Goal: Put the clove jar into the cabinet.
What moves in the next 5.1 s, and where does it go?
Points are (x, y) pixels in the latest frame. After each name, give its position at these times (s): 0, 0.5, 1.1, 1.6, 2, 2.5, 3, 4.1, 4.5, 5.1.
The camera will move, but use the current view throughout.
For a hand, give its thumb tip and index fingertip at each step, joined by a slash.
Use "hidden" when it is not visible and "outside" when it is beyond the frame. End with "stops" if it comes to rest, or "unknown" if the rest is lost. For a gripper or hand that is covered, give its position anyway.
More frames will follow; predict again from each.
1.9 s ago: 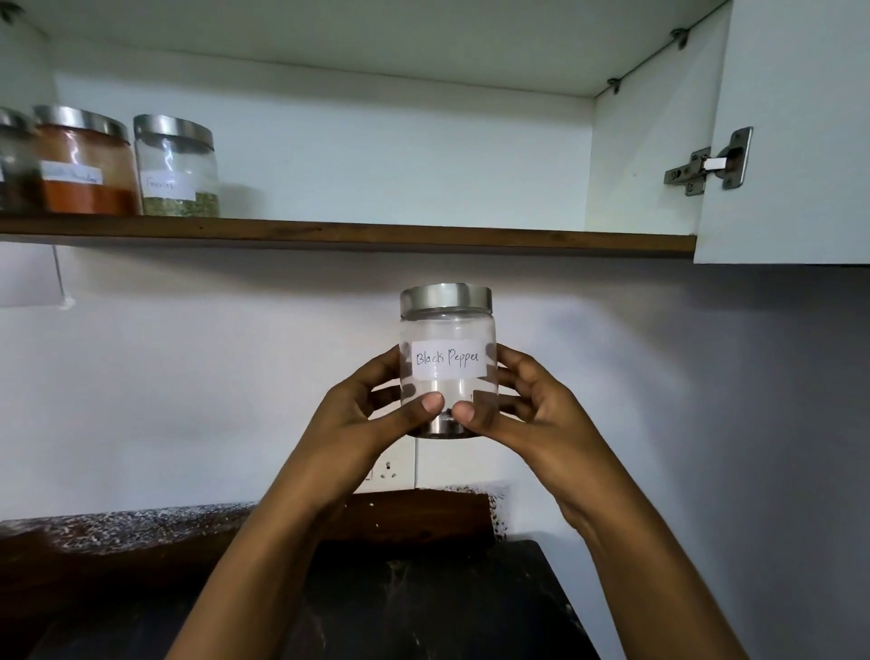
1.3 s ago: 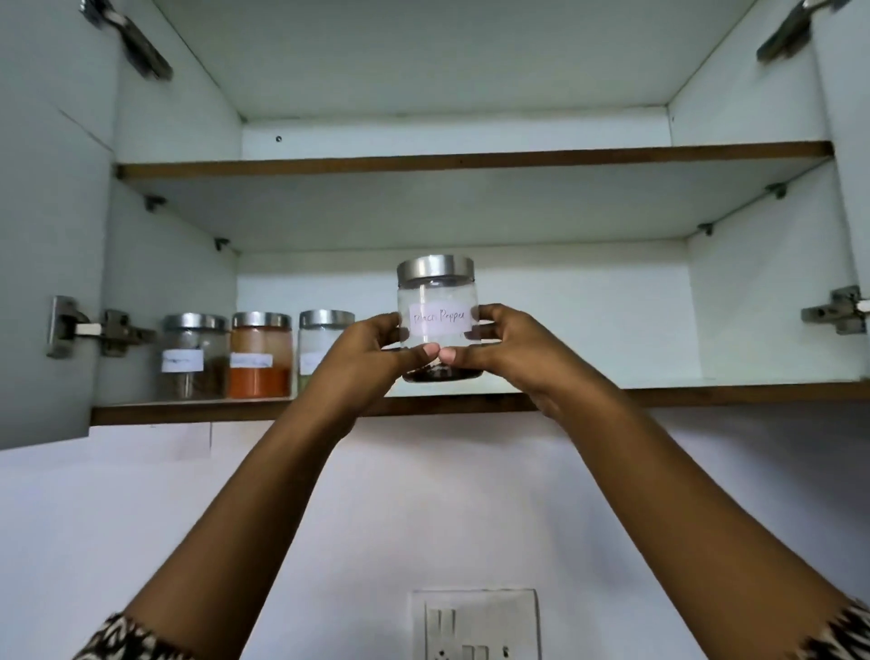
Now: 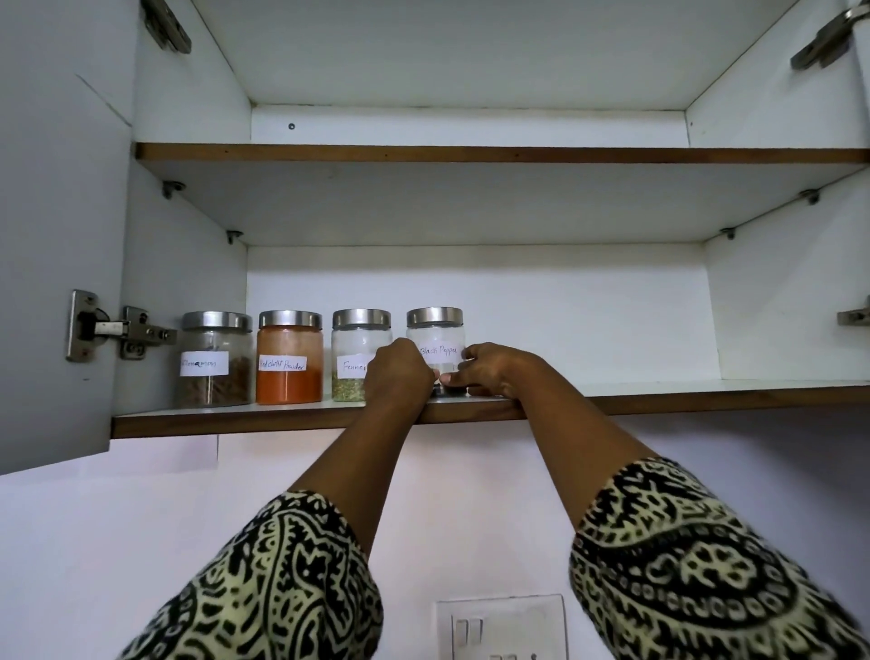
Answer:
clove jar with steel lid: hidden hidden outside outside outside outside outside outside (866, 603) (674, 316)
left hand: (432, 373)/(410, 365) (445, 418)/(438, 387) outside outside outside outside outside/(682, 610) outside/(759, 606) (850, 650)/(778, 576) (660, 355)/(640, 327)
right hand: (434, 381)/(454, 371) (466, 425)/(480, 386) outside outside outside outside outside/(741, 596) outside/(845, 585) outside/(821, 569) (663, 362)/(646, 314)

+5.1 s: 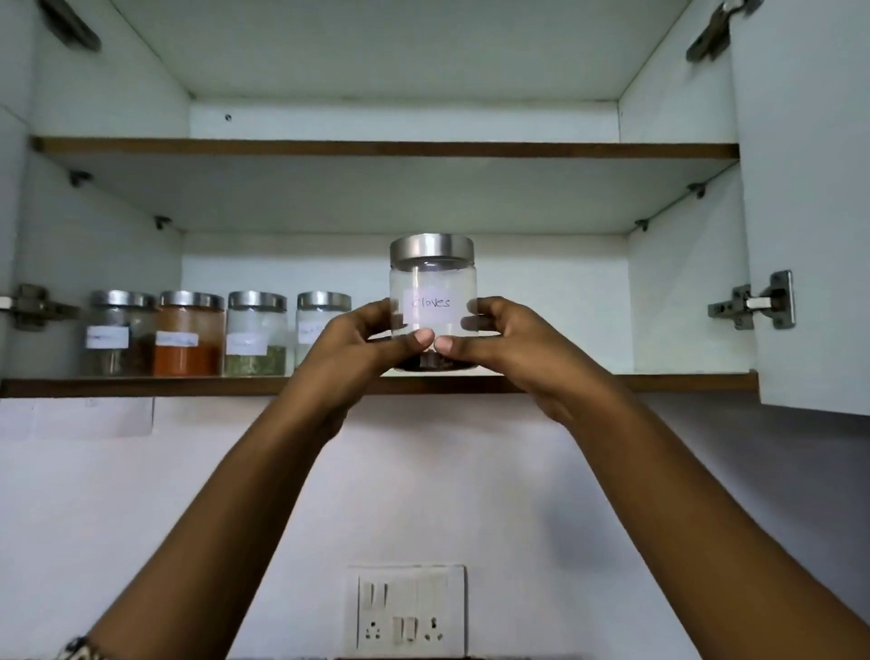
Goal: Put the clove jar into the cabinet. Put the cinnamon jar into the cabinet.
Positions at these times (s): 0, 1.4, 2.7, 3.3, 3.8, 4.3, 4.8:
clove jar with steel lid: (434, 302) (390, 331) hidden hidden hidden (390, 329) (390, 329)
cinnamon jar with steel lid: hidden hidden outside outside outside outside (548, 659)
left hand: (429, 337)/(431, 313) (388, 357)/(362, 356) outside outside outside outside/(501, 623) outside/(541, 636)
right hand: (433, 344)/(464, 302) (384, 363)/(408, 359) outside outside outside/(517, 655) outside/(545, 605) outside/(554, 608)

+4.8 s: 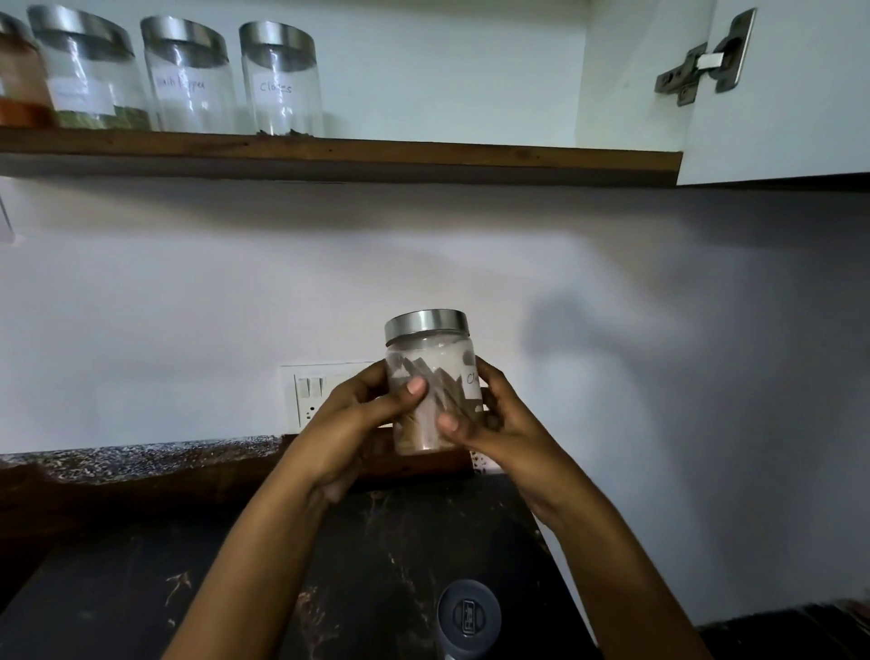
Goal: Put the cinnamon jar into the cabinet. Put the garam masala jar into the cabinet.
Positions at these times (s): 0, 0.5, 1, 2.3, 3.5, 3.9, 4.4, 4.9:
cinnamon jar with steel lid: (434, 381) (450, 361) (449, 354) (374, 74) (361, 96) stops
left hand: (423, 389)/(435, 374) (441, 373)/(449, 366) (447, 384)/(442, 358) (368, 105)/(362, 95) (358, 128)/(338, 126) (347, 127)/(341, 89) (368, 533)/(375, 492) outside
right hand: (424, 425)/(449, 352) (441, 404)/(479, 323) (449, 404)/(490, 312) (375, 111)/(387, 93) (353, 130)/(378, 127) (367, 132)/(392, 95) (367, 560)/(380, 506) outside

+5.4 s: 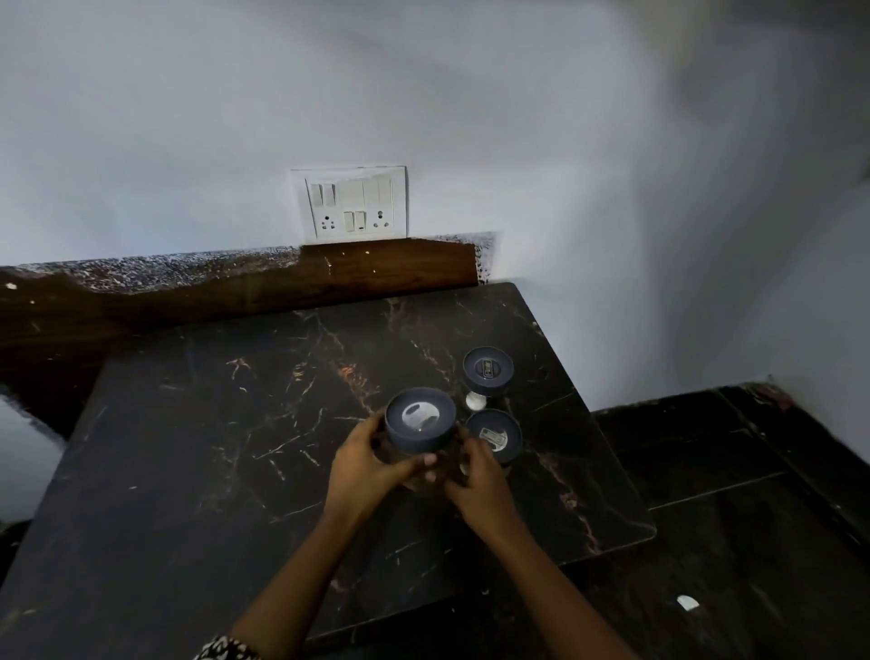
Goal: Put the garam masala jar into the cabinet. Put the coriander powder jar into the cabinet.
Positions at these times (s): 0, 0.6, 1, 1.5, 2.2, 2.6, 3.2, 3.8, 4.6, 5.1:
garam masala jar with grey lid: (421, 435) (465, 240) (495, 141) (571, 46) outside outside outside outside outside outside
left hand: (436, 461)/(398, 408) (459, 232)/(441, 212) (497, 153)/(468, 145) (550, 68)/(522, 88) outside/(560, 11) outside outside outside outside outside
right hand: (429, 474)/(449, 421) (458, 293)/(473, 231) (506, 196)/(514, 146) (578, 115)/(580, 57) (623, 28)/outside outside outside outside outside outside

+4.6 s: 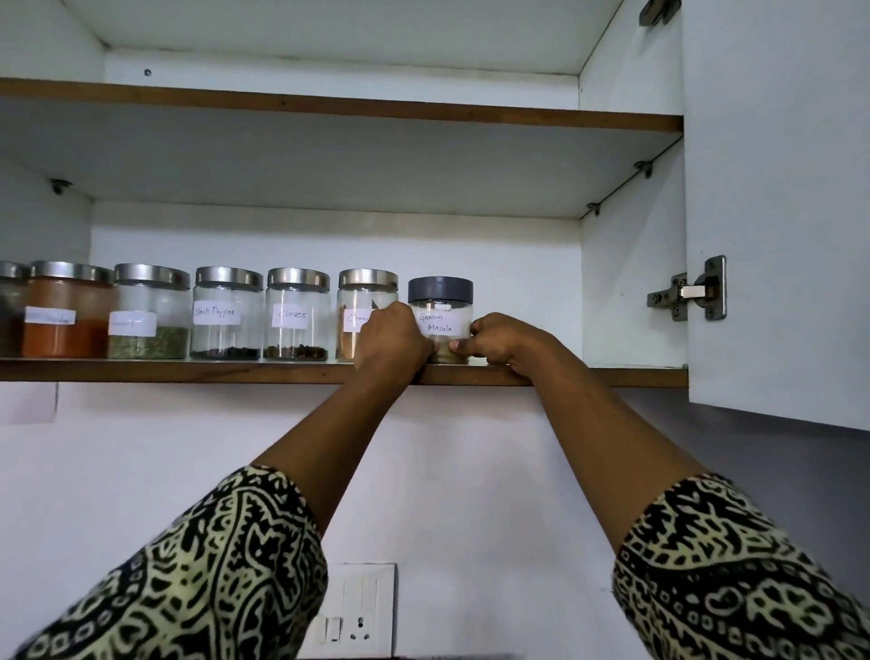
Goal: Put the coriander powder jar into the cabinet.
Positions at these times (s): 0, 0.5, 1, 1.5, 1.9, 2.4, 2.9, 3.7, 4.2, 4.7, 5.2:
coriander powder jar with grey lid: outside outside outside outside outside outside (550, 621) (551, 467) (558, 322) (531, 298) (518, 318)
left hand: (431, 343)/(410, 332) (465, 425)/(448, 382) outside outside outside outside (545, 607)/(538, 586) (528, 496)/(508, 437) (573, 377)/(506, 322) (546, 332)/(509, 328) (526, 343)/(490, 330)
right hand: (447, 347)/(457, 348) (457, 423)/(476, 379) outside outside outside outside/(566, 620) outside/(567, 548) (569, 531)/(590, 446) (589, 366)/(607, 329) (547, 330)/(555, 309) (536, 346)/(540, 334)

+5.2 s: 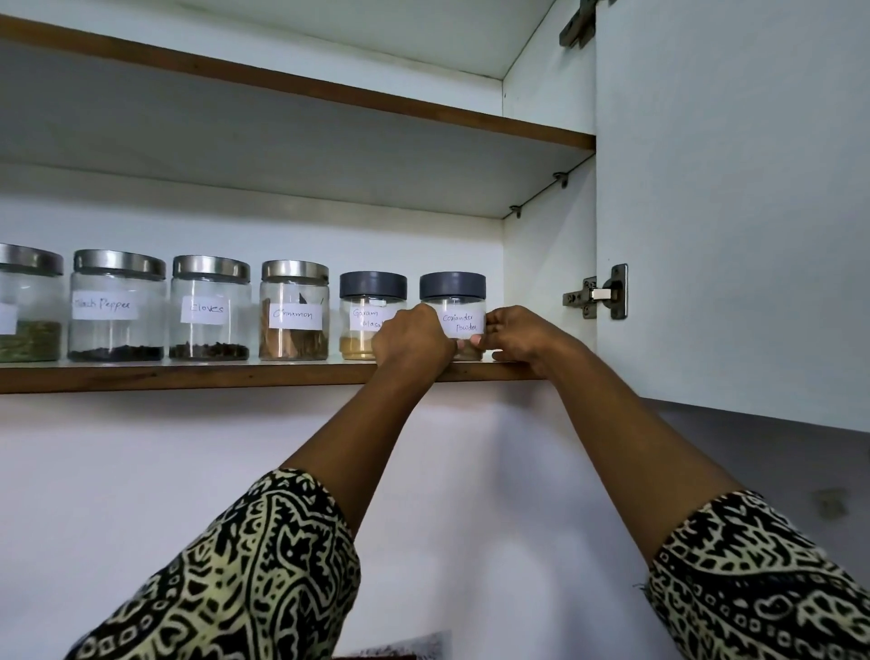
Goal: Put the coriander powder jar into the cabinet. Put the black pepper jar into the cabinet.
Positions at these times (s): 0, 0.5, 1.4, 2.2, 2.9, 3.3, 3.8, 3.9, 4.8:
coriander powder jar with grey lid: (453, 316) (451, 315) (448, 316) (444, 343) stops
left hand: (461, 340)/(426, 327) (458, 339)/(424, 326) (444, 339)/(419, 326) outside outside outside outside outside outside
right hand: (469, 343)/(472, 331) (467, 341)/(469, 331) (464, 345)/(471, 341) outside outside outside outside outside outside

